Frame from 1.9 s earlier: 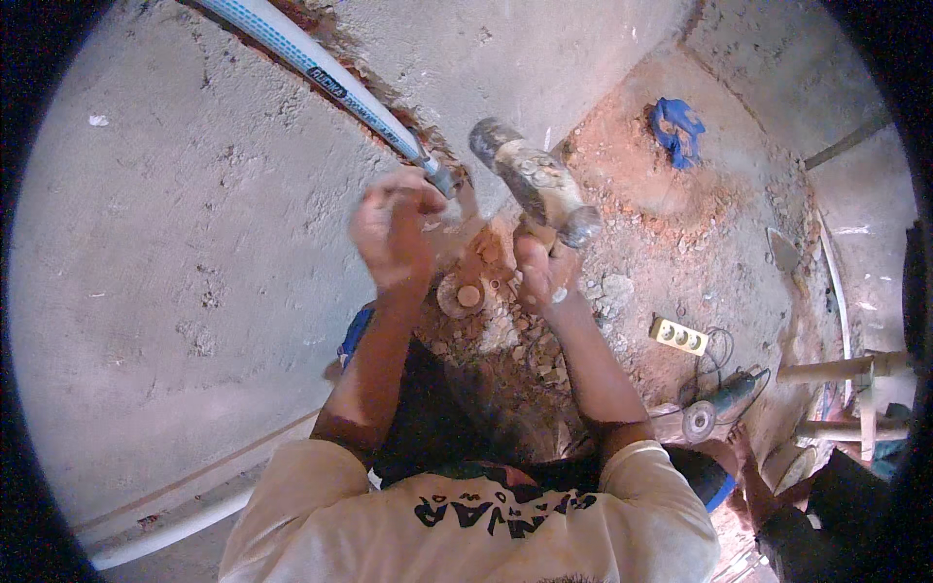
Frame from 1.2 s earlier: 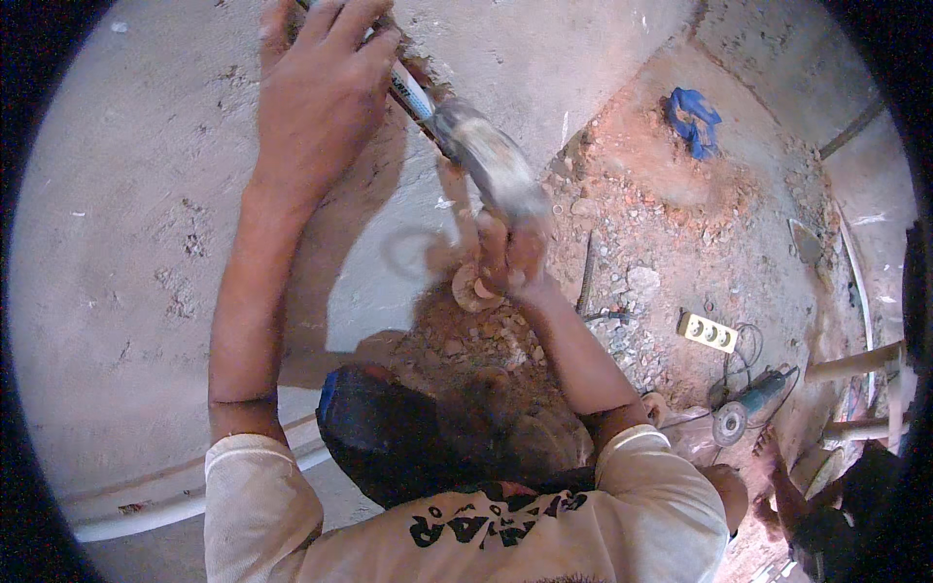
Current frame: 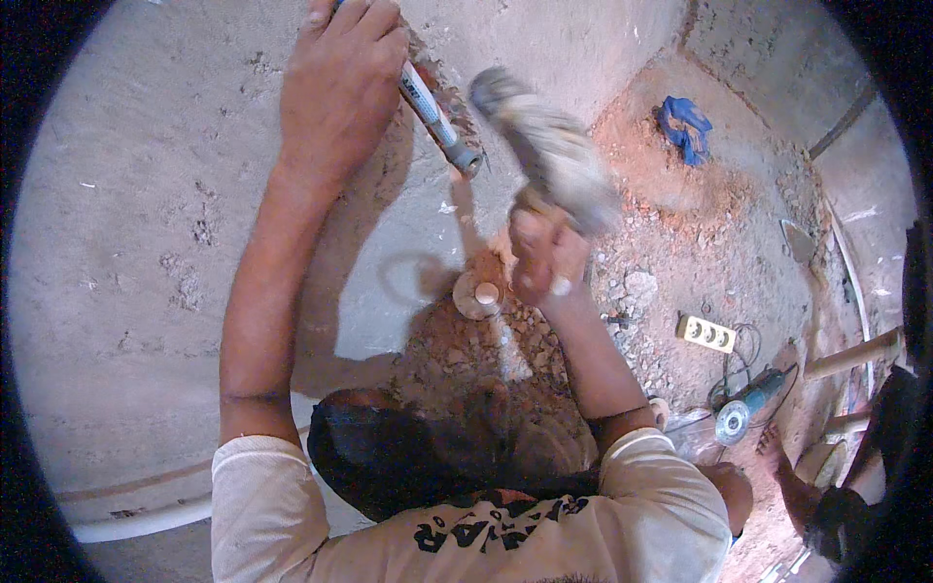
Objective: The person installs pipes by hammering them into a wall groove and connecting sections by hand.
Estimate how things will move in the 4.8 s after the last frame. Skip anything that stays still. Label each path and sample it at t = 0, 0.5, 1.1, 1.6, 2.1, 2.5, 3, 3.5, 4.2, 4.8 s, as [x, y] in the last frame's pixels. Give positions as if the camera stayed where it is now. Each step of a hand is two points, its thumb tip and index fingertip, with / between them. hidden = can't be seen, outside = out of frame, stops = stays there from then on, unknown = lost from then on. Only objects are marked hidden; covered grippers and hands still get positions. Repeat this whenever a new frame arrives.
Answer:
hammer with wooden handle: [548, 166] [568, 174] [634, 232] [625, 229] [552, 187] [664, 238] [620, 211] [533, 169] [580, 139] [668, 217]
right hand: [502, 222]/[507, 215] [504, 257]/[512, 206] [510, 236]/[517, 231] [504, 218]/[518, 214] [497, 210]/[509, 192] [500, 217]/[519, 208] [520, 223]/[533, 208] [487, 203]/[511, 173] [497, 211]/[524, 199] [529, 216]/[532, 214]

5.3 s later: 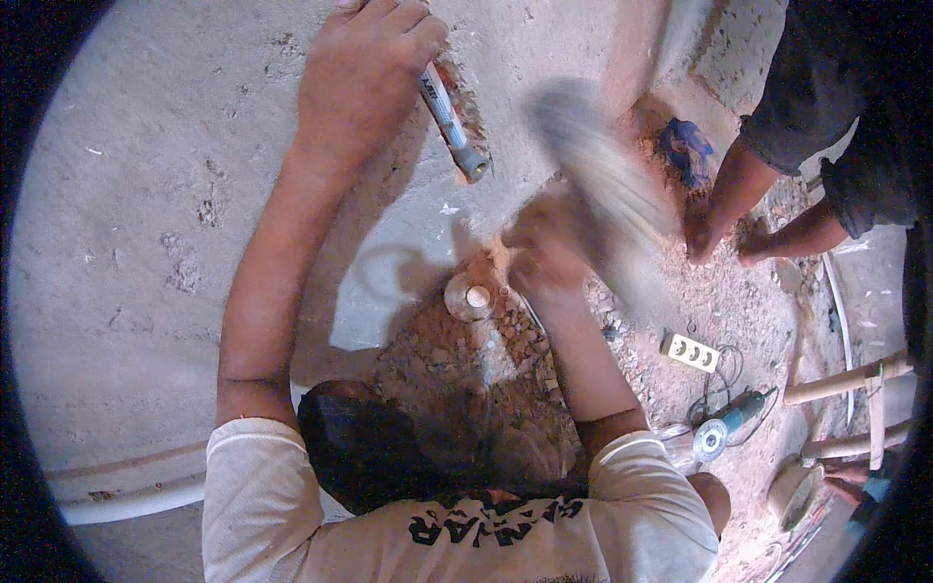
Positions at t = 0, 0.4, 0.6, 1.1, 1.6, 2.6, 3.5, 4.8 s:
hammer with wooden handle: [601, 207] [675, 236] [507, 154] [531, 131] [561, 134] [606, 154] [613, 170] [541, 215]
left hand: [432, 39]/[434, 37] [425, 38]/[432, 34] [428, 35]/[437, 29] [424, 36]/[432, 33] [424, 30]/[431, 28] [429, 30]/[434, 30] [421, 35]/[439, 29] [405, 36]/[418, 20]
right hand: [509, 193]/[513, 203] [513, 203]/[518, 209] [501, 174]/[507, 169] [511, 177]/[520, 177] [522, 184]/[528, 181] [531, 180]/[527, 195] [526, 183]/[518, 181] [537, 244]/[546, 239]

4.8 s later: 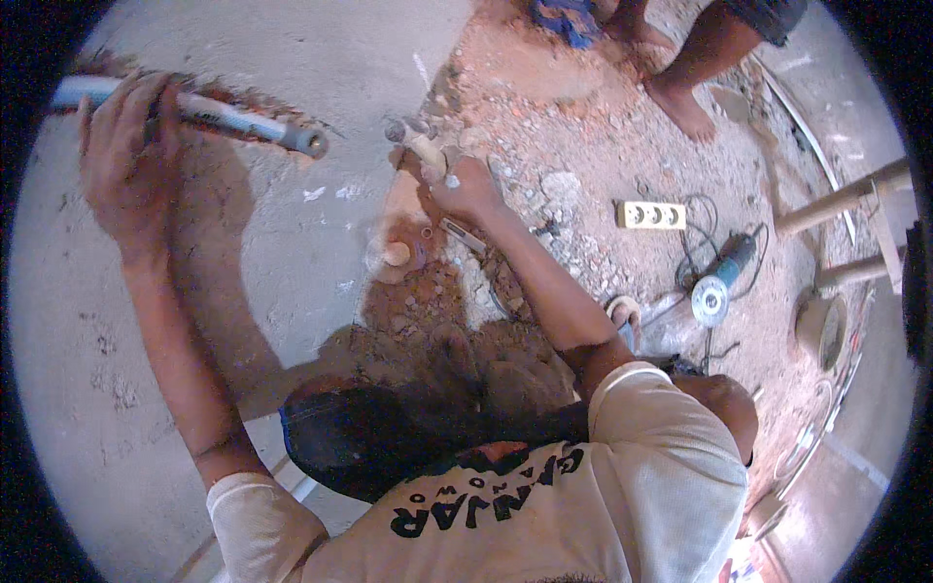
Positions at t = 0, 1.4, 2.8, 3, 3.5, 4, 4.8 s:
hammer with wooden handle: [420, 147] [483, 222] [483, 222] [483, 222] [483, 222] [483, 222] hidden
bunch of metal nails: hidden hidden hidden hidden [650, 400] [657, 409] [589, 210]
left hand: [162, 93]/[162, 74] [397, 170]/[392, 160] [512, 184]/[511, 175] [513, 183]/[509, 172] [528, 186]/[523, 175] [565, 171]/[560, 163] [577, 168]/[592, 171]
right hand: [430, 176]/[441, 166] [638, 121]/[643, 115] [664, 381]/[666, 389] [660, 380]/[657, 382] [648, 405]/[647, 401] [652, 415]/[647, 409] [627, 221]/[614, 196]

